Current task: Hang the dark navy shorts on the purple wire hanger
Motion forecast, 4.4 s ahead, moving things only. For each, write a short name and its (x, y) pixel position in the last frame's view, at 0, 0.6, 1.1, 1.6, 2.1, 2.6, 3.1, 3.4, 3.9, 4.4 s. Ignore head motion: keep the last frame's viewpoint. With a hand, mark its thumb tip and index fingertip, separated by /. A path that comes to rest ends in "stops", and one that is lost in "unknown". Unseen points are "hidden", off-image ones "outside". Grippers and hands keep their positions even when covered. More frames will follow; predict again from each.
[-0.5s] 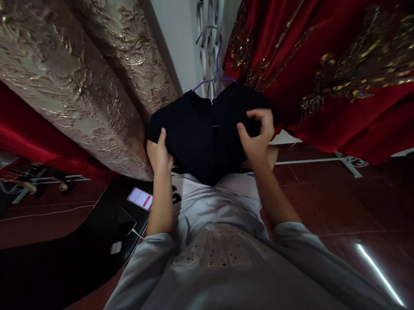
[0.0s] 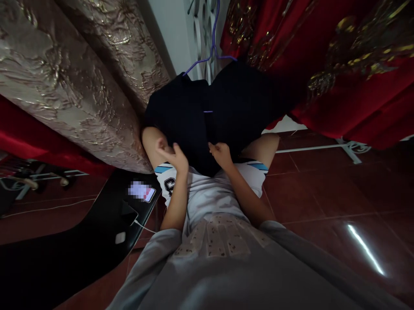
dark navy garment: (210, 116) (206, 113) (215, 123) (226, 107) (218, 148) (207, 145) (198, 138) (201, 137) (195, 130) (195, 132)
left hand: (178, 144)/(168, 137) (215, 149)/(213, 150) (221, 75)/(218, 82) (172, 120)/(176, 124) (224, 121)/(223, 121) (190, 150)/(186, 151) (156, 114)/(153, 120) (153, 115)/(145, 123) (142, 96)/(141, 99) (144, 95)/(140, 99)
right hand: (208, 144)/(211, 154) (220, 71)/(217, 94) (220, 81)/(217, 98) (214, 118)/(210, 127) (219, 124)/(216, 123) (215, 104)/(210, 103) (227, 118)/(231, 121) (232, 115)/(237, 120) (229, 116)/(236, 117) (224, 115)/(231, 117)

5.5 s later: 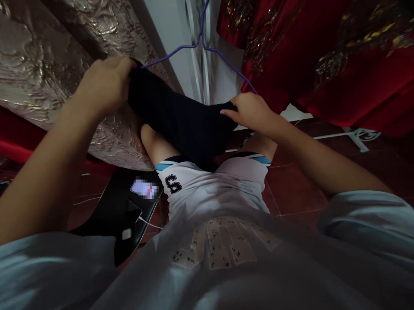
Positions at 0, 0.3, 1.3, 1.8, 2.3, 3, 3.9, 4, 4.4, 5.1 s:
dark navy garment: (189, 123) (195, 130) (204, 124) (216, 119) (213, 111) (193, 157) (218, 114) (218, 112) (216, 112) (211, 105)
purple wire hanger: (199, 62) (203, 62) (203, 57) (206, 49) (206, 48) (176, 97) (199, 50) stops
left hand: (130, 81)/(136, 69) (168, 63)/(178, 64) (174, 59)/(177, 70) (184, 60)/(181, 71) (170, 73)/(164, 75) (189, 104)/(198, 109) (194, 127)/(202, 107) (198, 131)/(205, 108) (198, 114)/(196, 111) (209, 139)/(206, 137)
right hand: (221, 111)/(230, 112) (229, 109)/(236, 113) (264, 98)/(259, 93) unknown

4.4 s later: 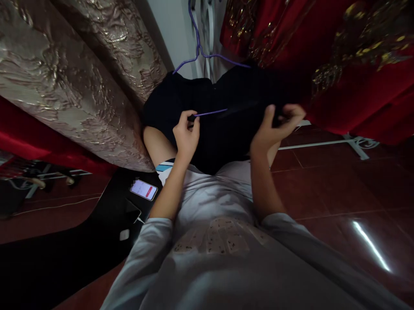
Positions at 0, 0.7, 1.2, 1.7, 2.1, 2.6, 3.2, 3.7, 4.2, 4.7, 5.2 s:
dark navy garment: (217, 116) (213, 110) (206, 113) (213, 119) (213, 126) (231, 105) (210, 147) (205, 144) (193, 129) (215, 113) (217, 111)
purple wire hanger: (202, 63) (202, 63) (202, 63) (202, 63) (202, 63) (202, 63) (202, 63) (202, 63) (198, 69) (195, 58) (212, 55)
left hand: (200, 117)/(198, 114) (210, 142)/(207, 140) (210, 138)/(207, 142) (209, 108)/(209, 101) (223, 92)/(216, 96) (180, 126)/(183, 134) (210, 114)/(211, 117) (176, 157)/(173, 155) (161, 89)/(157, 84) (164, 80)/(163, 76) (176, 90)/(165, 83)
right hand: (268, 107)/(267, 110) (208, 136)/(210, 149) (210, 56)/(209, 77) (214, 61)/(212, 89) (216, 88)/(213, 105) (208, 121)/(207, 131) (208, 132)/(212, 136) (218, 114)/(217, 115) (223, 110)/(229, 118) (267, 76)/(267, 82) (289, 56)/(265, 84)

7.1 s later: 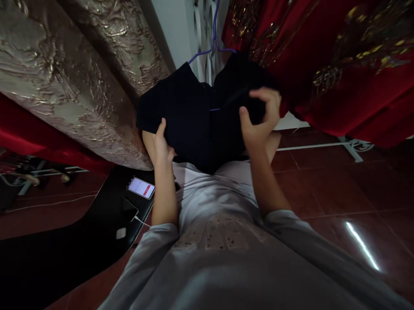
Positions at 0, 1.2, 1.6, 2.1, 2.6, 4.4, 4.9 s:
dark navy garment: (207, 112) (204, 110) (217, 119) (214, 116) (220, 123) (193, 123) (188, 118)
purple wire hanger: (214, 53) (214, 53) (214, 53) (214, 53) (214, 53) (214, 53) (212, 62)
left hand: (165, 119)/(164, 112) (209, 142)/(211, 143) (219, 94)/(219, 81) (211, 78)/(210, 81) unknown
right hand: (238, 109)/(240, 99) (222, 74)/(223, 85) (227, 75)/(230, 86) (214, 94)/(223, 107) (217, 125)/(219, 132) (219, 109)/(235, 107) (215, 109)/(229, 104)

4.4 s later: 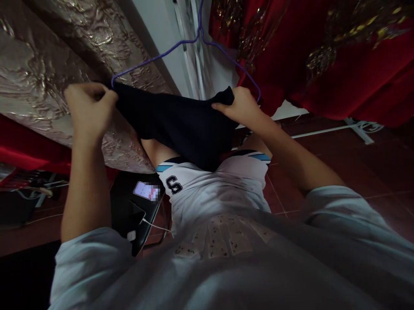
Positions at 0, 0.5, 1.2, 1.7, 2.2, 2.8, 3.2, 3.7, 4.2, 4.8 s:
dark navy garment: (188, 123) (182, 118) (192, 127) (209, 116) (208, 112) (203, 131) (164, 152) (209, 106) (204, 106) (204, 106)
purple wire hanger: (195, 60) (197, 63) (199, 65) (192, 55) (195, 52) (174, 74) (146, 120) (186, 57) stops
right hand: (213, 106)/(228, 103) (208, 107)/(222, 100) (222, 114)/(225, 112) (256, 83)/(255, 86) (263, 62)/(247, 82) (222, 152)/(216, 136) (208, 126)/(209, 125) (275, 29)/(268, 46) (212, 132)/(212, 144) (203, 139)/(208, 149)

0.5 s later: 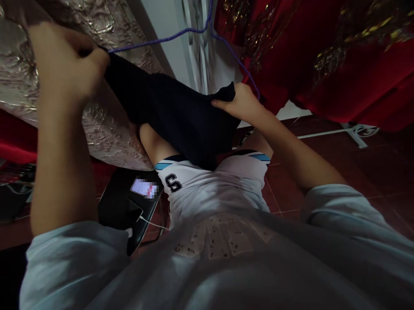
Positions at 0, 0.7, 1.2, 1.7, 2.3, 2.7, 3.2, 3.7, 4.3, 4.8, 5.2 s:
dark navy garment: (184, 115) (195, 124) (212, 114) (212, 109) (208, 128) (166, 149) (213, 102) (209, 102) (207, 102) (201, 106) (210, 115)
purple wire hanger: (206, 51) (205, 60) (198, 48) (201, 45) (180, 66) (150, 113) (197, 46) stops
right hand: (212, 104)/(226, 98) (225, 111)/(229, 109) (262, 82)/(261, 84) (271, 60)/(253, 80) (227, 151)/(221, 134) (212, 123)/(212, 122) (287, 25)/(277, 43) (215, 130)/(214, 142) (204, 137)/(209, 147) (213, 30)/(212, 70) (209, 57)/(214, 78)

